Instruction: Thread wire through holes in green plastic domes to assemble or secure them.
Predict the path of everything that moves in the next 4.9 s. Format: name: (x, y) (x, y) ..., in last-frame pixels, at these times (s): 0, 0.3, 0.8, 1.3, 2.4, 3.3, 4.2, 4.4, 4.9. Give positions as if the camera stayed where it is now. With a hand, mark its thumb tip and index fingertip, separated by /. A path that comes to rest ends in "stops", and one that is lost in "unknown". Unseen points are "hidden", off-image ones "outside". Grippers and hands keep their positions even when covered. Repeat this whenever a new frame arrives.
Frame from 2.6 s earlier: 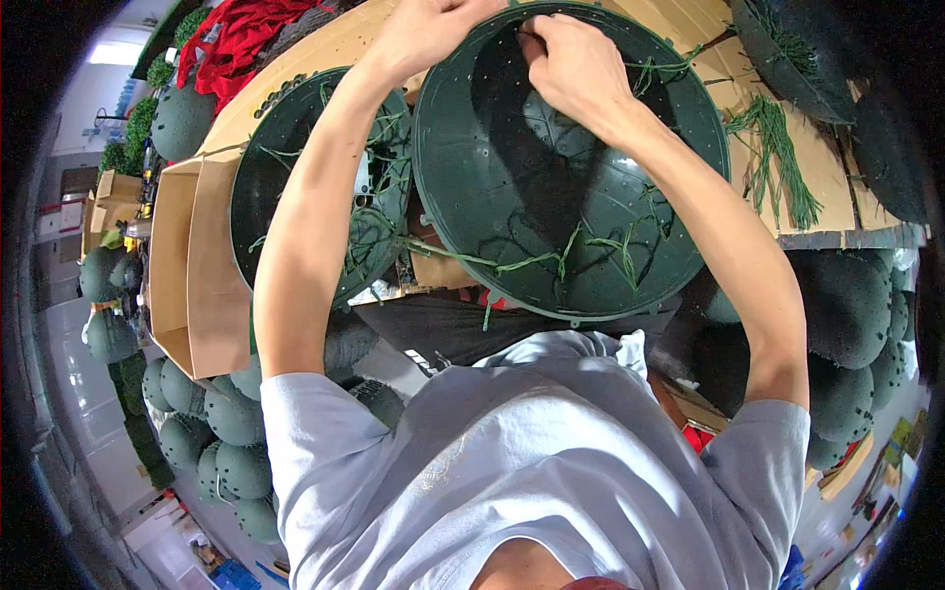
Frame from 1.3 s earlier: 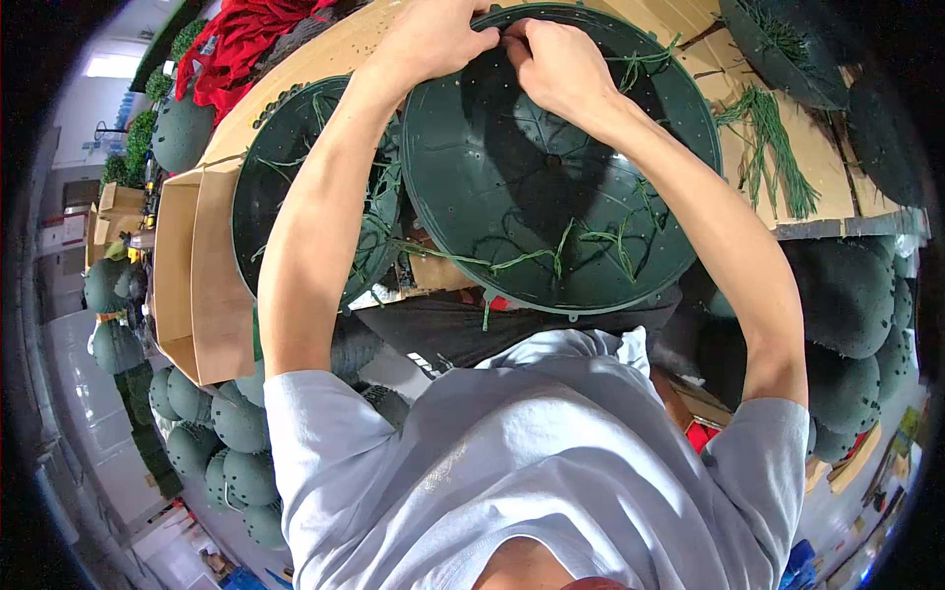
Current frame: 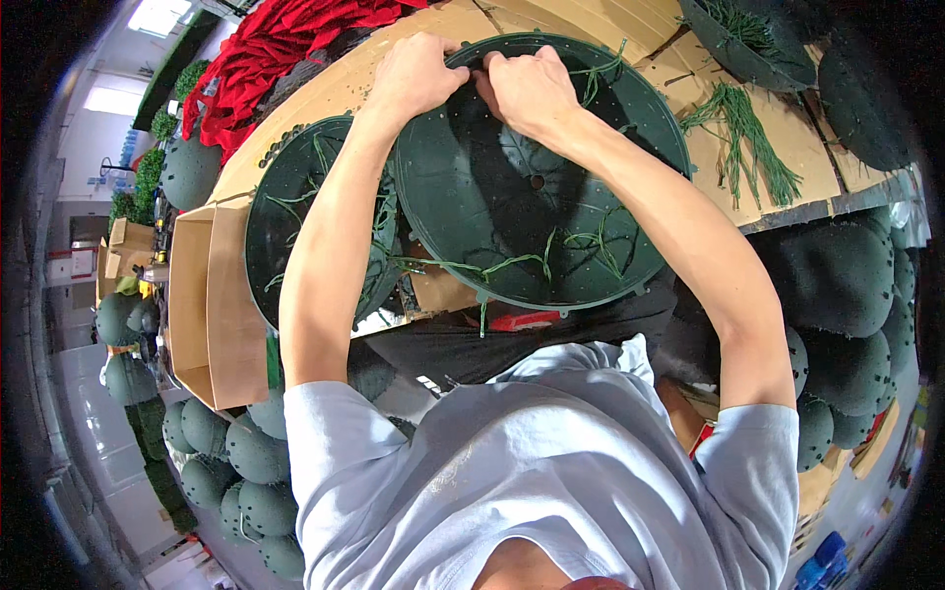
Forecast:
green twisted wire: (594, 74) (590, 74) (589, 72) (519, 96) (512, 75) (478, 68) stops
right hand: (483, 80)/(497, 77) (477, 85)/(491, 83) (474, 79)/(489, 83) (511, 45)/(516, 38) (514, 60)/(532, 81) (481, 77)/(493, 80) stops

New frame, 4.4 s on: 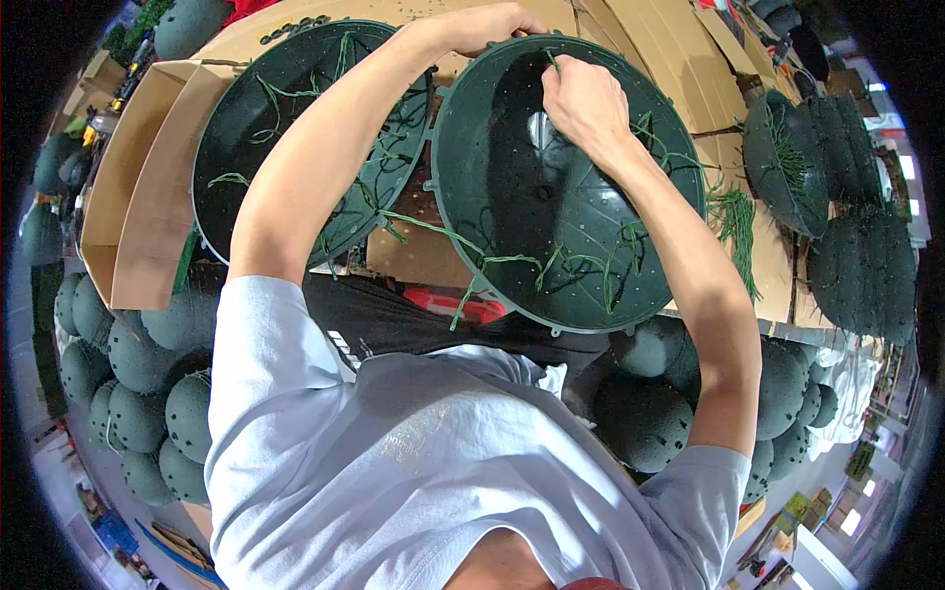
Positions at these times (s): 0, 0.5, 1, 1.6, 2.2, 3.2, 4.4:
green twisted wire: (554, 62) (556, 61) (557, 58) (559, 54) (554, 53) (596, 110) (641, 131)
left hand: (521, 53)/(540, 49) (522, 53)/(542, 48) (521, 49)/(545, 44) (518, 43)/(525, 47) (520, 41)/(524, 53) (481, 60)/(474, 52) (479, 59)/(469, 63)
right hand: (549, 69)/(557, 76) (553, 67)/(562, 72) (556, 69)/(567, 69) (550, 58)/(563, 59) (541, 53)/(551, 55) outside (519, 86)/(526, 83)

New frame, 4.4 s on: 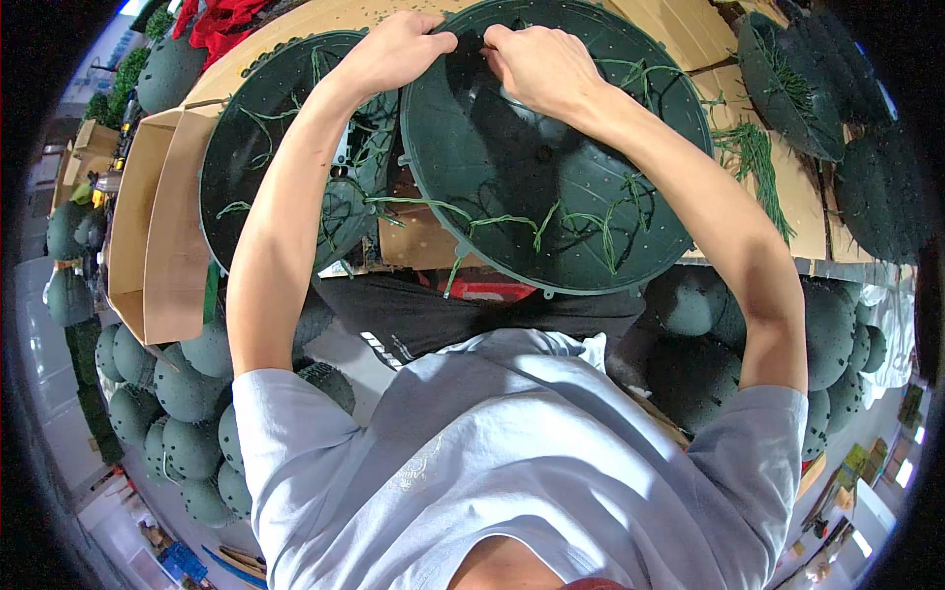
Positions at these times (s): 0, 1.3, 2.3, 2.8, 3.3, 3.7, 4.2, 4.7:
green perforated plastic dome: (554, 147) (552, 151) (543, 154) (549, 158) (559, 153) (564, 144) (571, 145) (573, 147)
left hand: (445, 40)/(439, 46) (453, 31)/(442, 48) (434, 31)/(433, 37) (446, 32)/(443, 37) (456, 29)/(450, 39) (456, 27)/(450, 39) (465, 25)/(458, 38) (469, 21)/(464, 37)
right hand: (492, 56)/(499, 52) (510, 43)/(507, 47) (493, 60)/(502, 54) (500, 65)/(503, 57) (493, 60)/(505, 54) (493, 58)/(508, 52) (501, 47)/(497, 69) (491, 61)/(506, 66)

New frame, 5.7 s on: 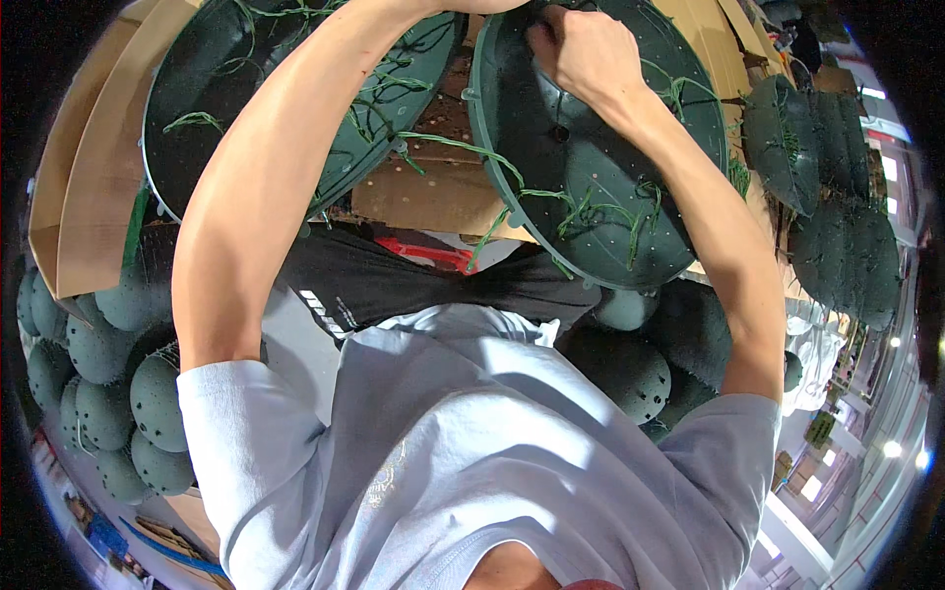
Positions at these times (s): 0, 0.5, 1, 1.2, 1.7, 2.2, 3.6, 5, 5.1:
green perforated plastic dome: (594, 136) (590, 134) (587, 130) (572, 133) (575, 129) (585, 129) (605, 133) (556, 132) hidden
green twisted wire: (672, 88) (668, 83) (668, 83) (599, 57) (625, 63) (609, 76) (610, 46) (570, 41) (570, 39)
left hand: outside outside outside outside outside outside (559, 27)/(565, 14) (427, 188)/(424, 168) unknown
right hand: (537, 32)/(555, 33) (537, 28)/(554, 31) (543, 35)/(553, 40) (621, 19)/(607, 7) (712, 138)/(699, 132) (686, 90)/(679, 86) (648, 58)/(653, 19) (577, 80)/(576, 80) (574, 80)/(571, 79)

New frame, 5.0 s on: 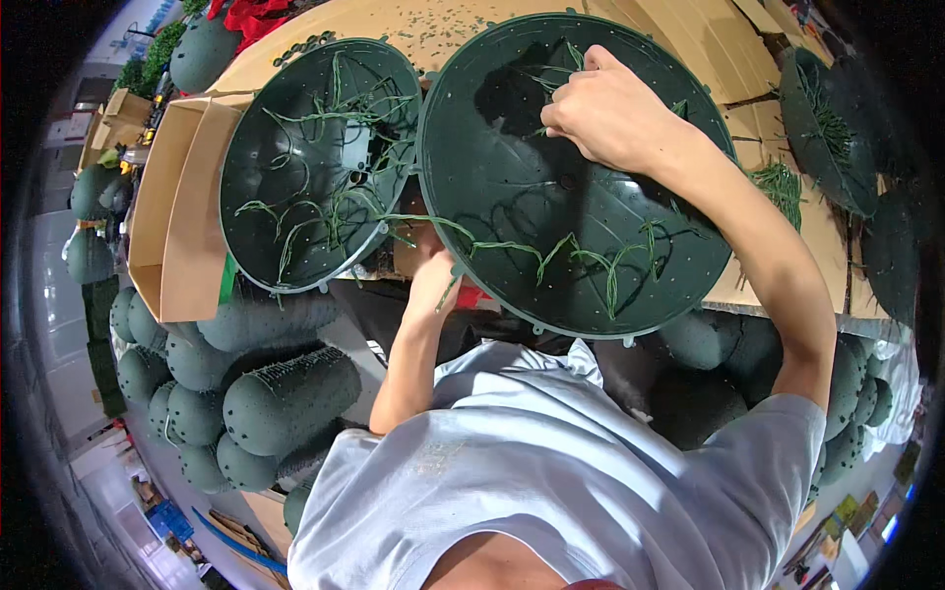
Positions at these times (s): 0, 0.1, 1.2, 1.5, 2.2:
green perforated plastic dome: (576, 177) hidden hidden hidden (609, 191)
right hand: (570, 124)/(570, 124) (566, 125)/(564, 125) (550, 131)/(552, 132) (541, 139)/(547, 139) (533, 131)/(518, 115)

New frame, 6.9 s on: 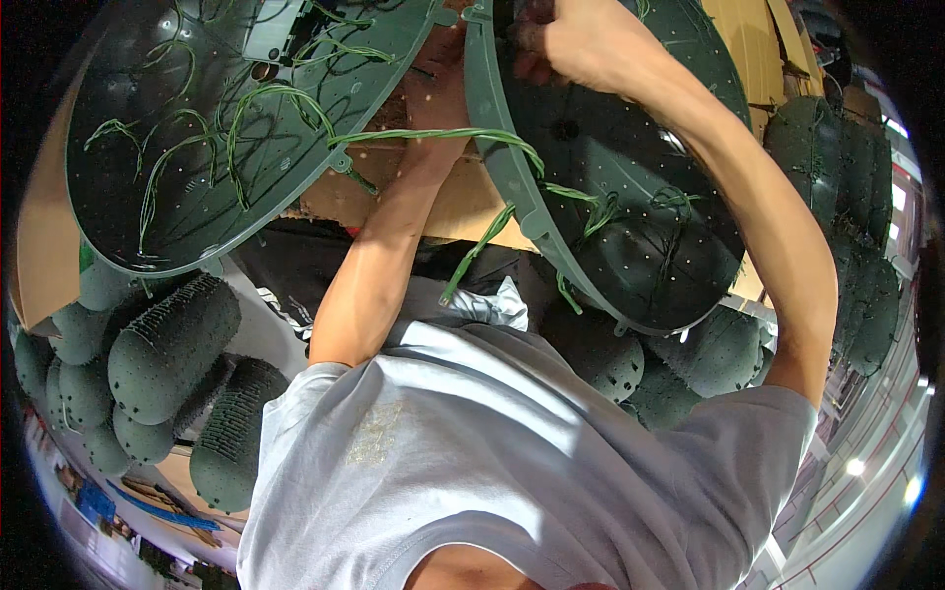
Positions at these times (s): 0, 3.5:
right hand: (535, 33)/(529, 39) (537, 45)/(551, 38)

